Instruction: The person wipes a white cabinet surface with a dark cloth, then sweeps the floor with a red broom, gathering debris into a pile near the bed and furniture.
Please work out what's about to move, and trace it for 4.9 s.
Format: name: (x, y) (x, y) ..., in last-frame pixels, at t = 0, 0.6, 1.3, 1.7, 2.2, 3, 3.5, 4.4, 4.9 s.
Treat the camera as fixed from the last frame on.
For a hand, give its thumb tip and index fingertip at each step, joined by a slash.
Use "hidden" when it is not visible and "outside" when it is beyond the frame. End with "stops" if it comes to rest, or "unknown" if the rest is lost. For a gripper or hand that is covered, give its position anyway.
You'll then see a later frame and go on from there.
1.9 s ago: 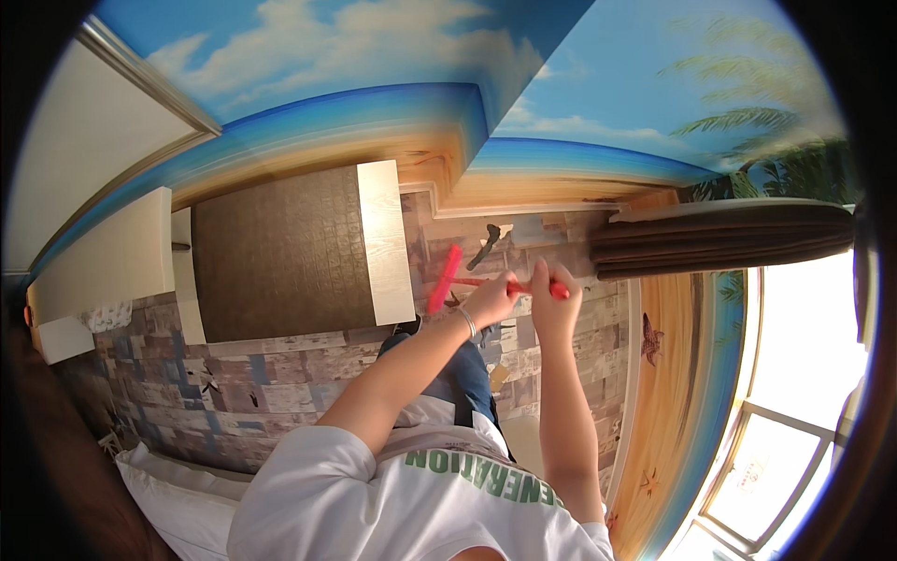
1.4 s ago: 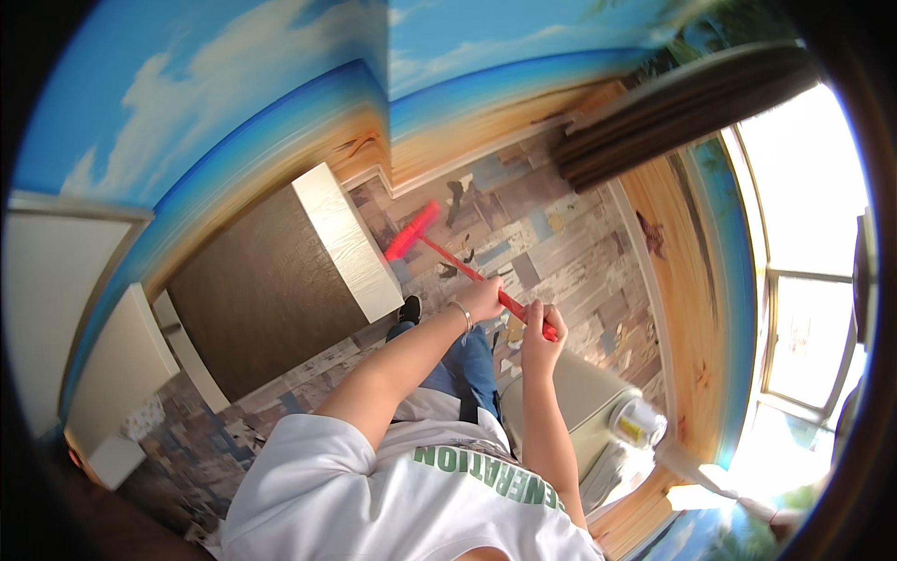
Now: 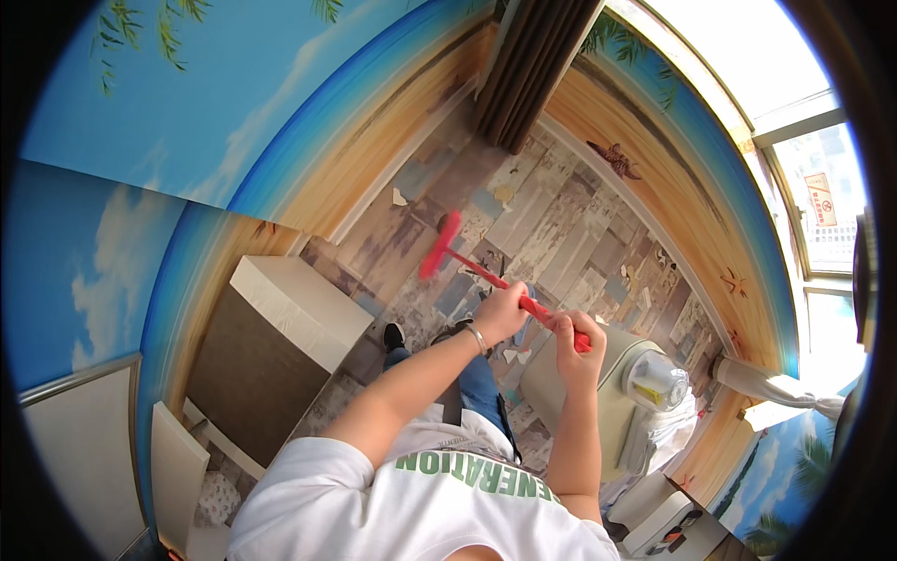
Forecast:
red broom: (474, 266) (444, 271) (430, 215) (474, 191) (444, 164) (488, 128) (589, 171) (599, 133) (585, 98)
left hand: (526, 304)/(520, 297) (493, 294)/(487, 286) (478, 256)/(470, 254) (513, 242)/(506, 239) (481, 219)/(471, 216) (501, 189)/(496, 178) (601, 233)/(595, 227) (602, 190)/(596, 184) (586, 147)/(581, 144)
right hand: (553, 315)/(547, 323) (506, 285)/(513, 301) (491, 256)/(490, 266) (520, 224)/(522, 230) (493, 204)/(491, 213) (509, 161)/(510, 163) (633, 199)/(628, 207) (633, 163)/(626, 166) (622, 128)/(614, 129)

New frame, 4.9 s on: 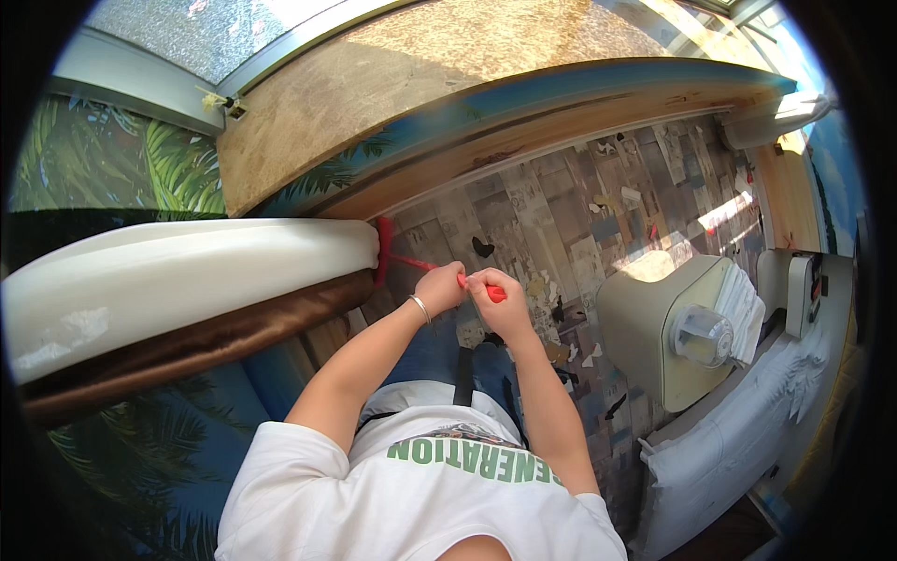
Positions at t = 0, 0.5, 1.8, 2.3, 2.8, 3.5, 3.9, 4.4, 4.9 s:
red broom: (415, 262) (529, 268) (557, 405) (481, 375) (552, 450) (532, 426) (580, 463) (610, 343) (615, 366)
left hand: (471, 283)/(463, 279) (559, 320)/(557, 309) (545, 443)/(549, 433) (489, 406)/(486, 396) (527, 470)/(531, 461) (520, 448)/(520, 439) (547, 478)/(556, 470) (586, 382)/(587, 371) (586, 418)/(587, 410)
right hand: (481, 278)/(477, 287) (578, 316)/(570, 326) (558, 477)/(552, 477) (507, 437)/(504, 435) (530, 500)/(529, 503) (538, 481)/(533, 480) (563, 495)/(562, 499) (608, 407)/(605, 406) (620, 444)/(609, 442)

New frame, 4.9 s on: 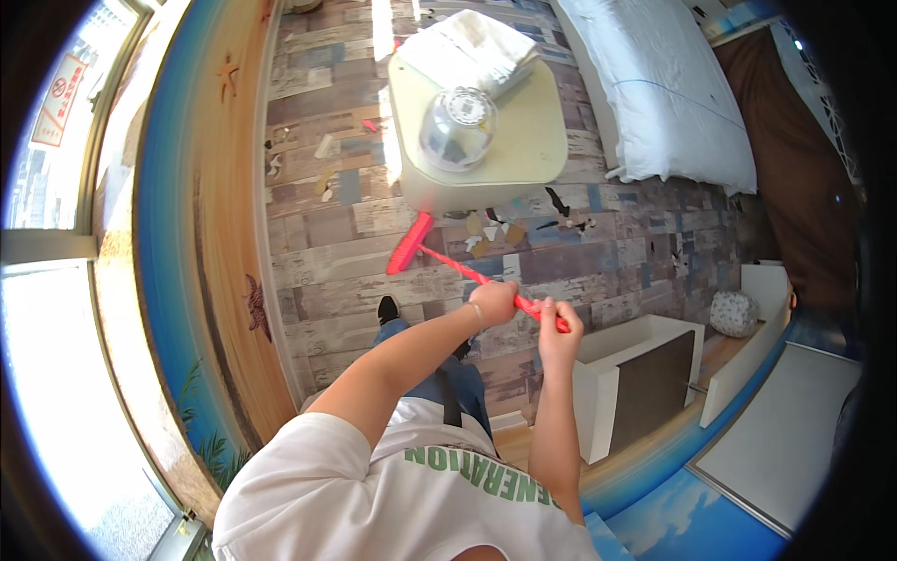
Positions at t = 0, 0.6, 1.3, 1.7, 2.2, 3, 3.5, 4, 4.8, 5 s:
red broom: (457, 266) (568, 291) (597, 290) (544, 277) (607, 255) (428, 269) (399, 282) (277, 315) (296, 103) (308, 93)
left hand: (515, 305)/(508, 299) (597, 336)/(593, 326) (610, 324)/(606, 312) (575, 305)/(569, 298) (621, 299)/(614, 293) (476, 301)/(464, 296) (456, 293)/(446, 290) (326, 281)/(322, 290) (360, 96)/(352, 104) (380, 85)/(372, 95)
right hand: (548, 299)/(539, 311) (632, 342)/(623, 347) (634, 324)/(631, 330) (624, 299)/(614, 308) (654, 291)/(645, 298) (498, 317)/(499, 319) (458, 315)/(461, 309) (295, 291)/(309, 297) (326, 75)/(338, 89) (355, 48)/(366, 61)

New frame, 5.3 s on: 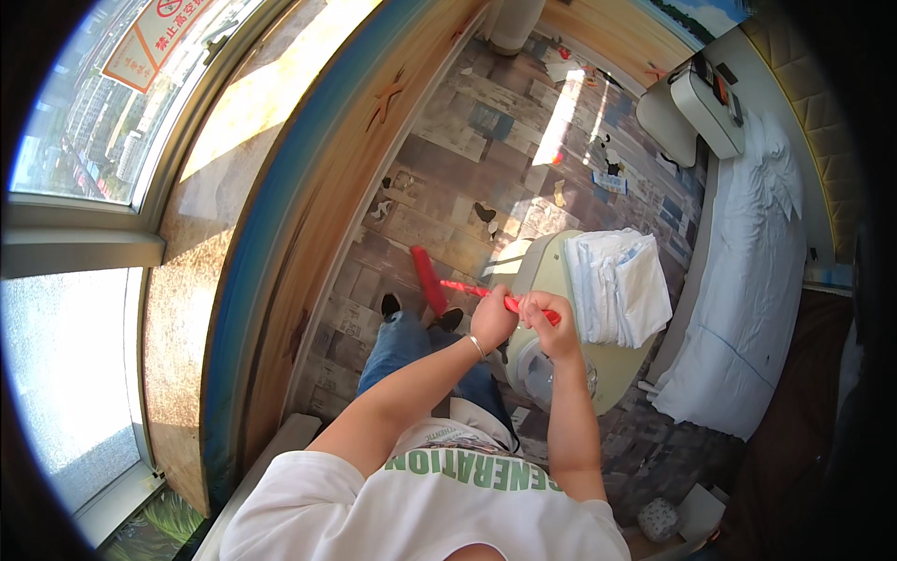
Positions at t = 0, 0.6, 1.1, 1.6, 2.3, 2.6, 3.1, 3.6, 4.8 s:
red broom: (465, 289) (518, 203) (411, 199) (443, 149) (535, 98) (489, 88) (581, 107) (498, 32) (579, 44)
left hand: (519, 300)/(510, 297) (552, 255)/(544, 249) (461, 232)/(452, 230) (488, 198)/(476, 198) (551, 144)/(540, 142) (510, 130)/(501, 126) (585, 155)/(579, 151) (523, 75)/(513, 74) (593, 89)/(588, 87)
right hand: (524, 305)/(531, 321) (567, 248)/(567, 272) (476, 204)/(474, 225) (498, 169)/(496, 194) (560, 110)/(561, 124) (533, 104)/(530, 116) (601, 104)/(599, 115) (543, 39)/(537, 47) (616, 41)/(614, 48)

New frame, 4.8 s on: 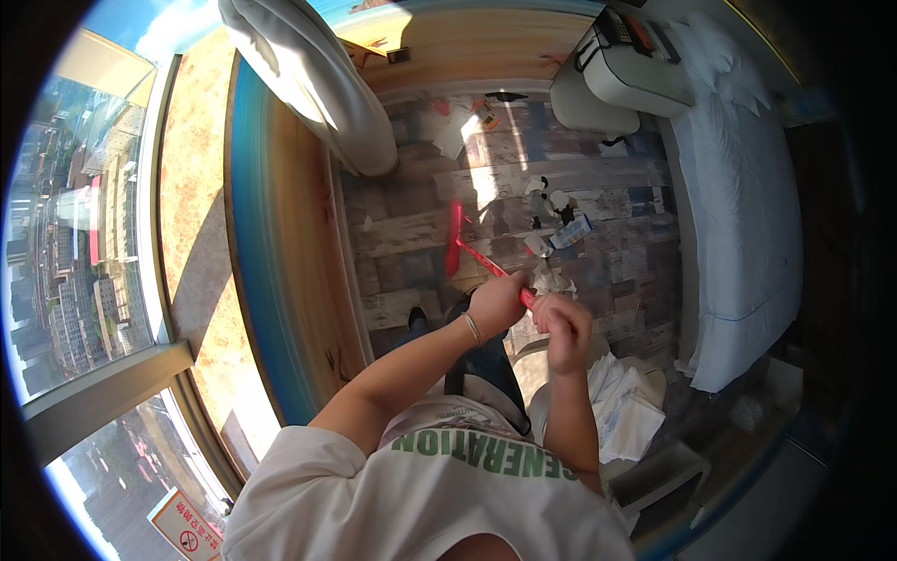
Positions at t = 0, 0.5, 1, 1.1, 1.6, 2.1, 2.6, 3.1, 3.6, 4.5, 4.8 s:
red broom: (486, 262) (437, 236) (518, 174) (494, 145) (389, 97) (392, 95) (417, 81) (513, 99) (553, 123) (626, 170) (586, 100)
left hand: (528, 299)/(520, 289) (478, 265)/(469, 255) (542, 214)/(534, 206) (528, 185)/(518, 180) (428, 121)/(415, 131) (439, 119)/(431, 118) (463, 116)/(453, 118) (545, 151)/(538, 150) (572, 185)/(563, 181) (627, 225)/(619, 220) (583, 148)/(578, 145)
right hand: (542, 310)/(542, 324) (493, 256)/(492, 272) (555, 218)/(561, 231) (541, 190)/(547, 204) (431, 113)/(444, 117) (446, 82)/(449, 92) (477, 85)/(481, 96) (575, 122)/(570, 131) (617, 165)/(604, 174) (663, 196)/(656, 205) (619, 137)/(611, 147)

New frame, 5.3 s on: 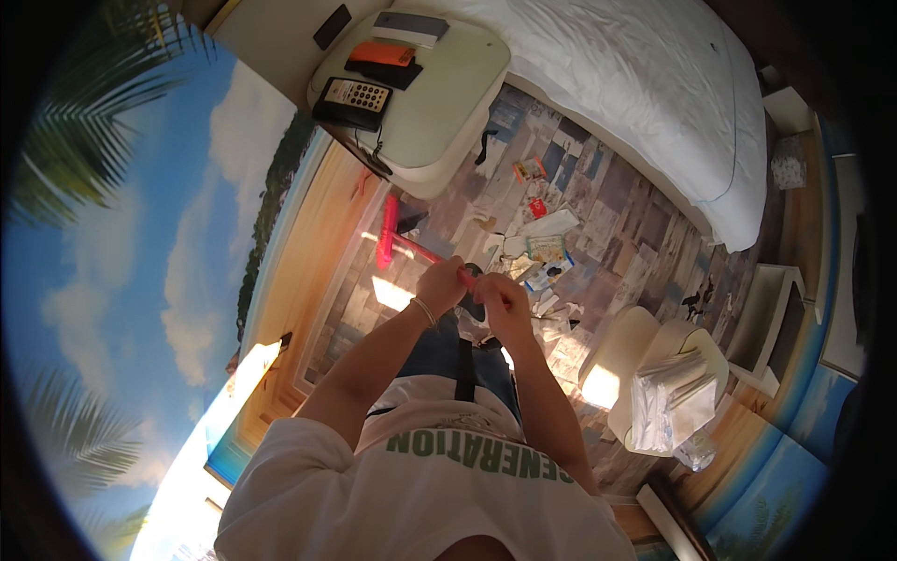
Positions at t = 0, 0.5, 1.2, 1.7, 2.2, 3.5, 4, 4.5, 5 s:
red broom: (422, 251) (512, 254) (522, 213) (617, 201) (575, 157) (675, 254) (573, 292) (592, 278) (608, 309)
left hand: (467, 274)/(460, 273) (552, 296)/(545, 292) (547, 256)/(540, 254) (624, 247)/(612, 242) (587, 208)/(581, 201) (648, 290)/(649, 277) (569, 267)/(577, 271) (633, 236)/(633, 238) (640, 264)/(643, 273)
right hand: (483, 283)/(480, 300) (574, 295)/(564, 314) (569, 263)/(564, 276) (657, 248)/(652, 254) (622, 198)/(615, 209) (692, 308)/(683, 296) (553, 273)/(555, 273) (587, 245)/(585, 245) (596, 282)/(588, 290)

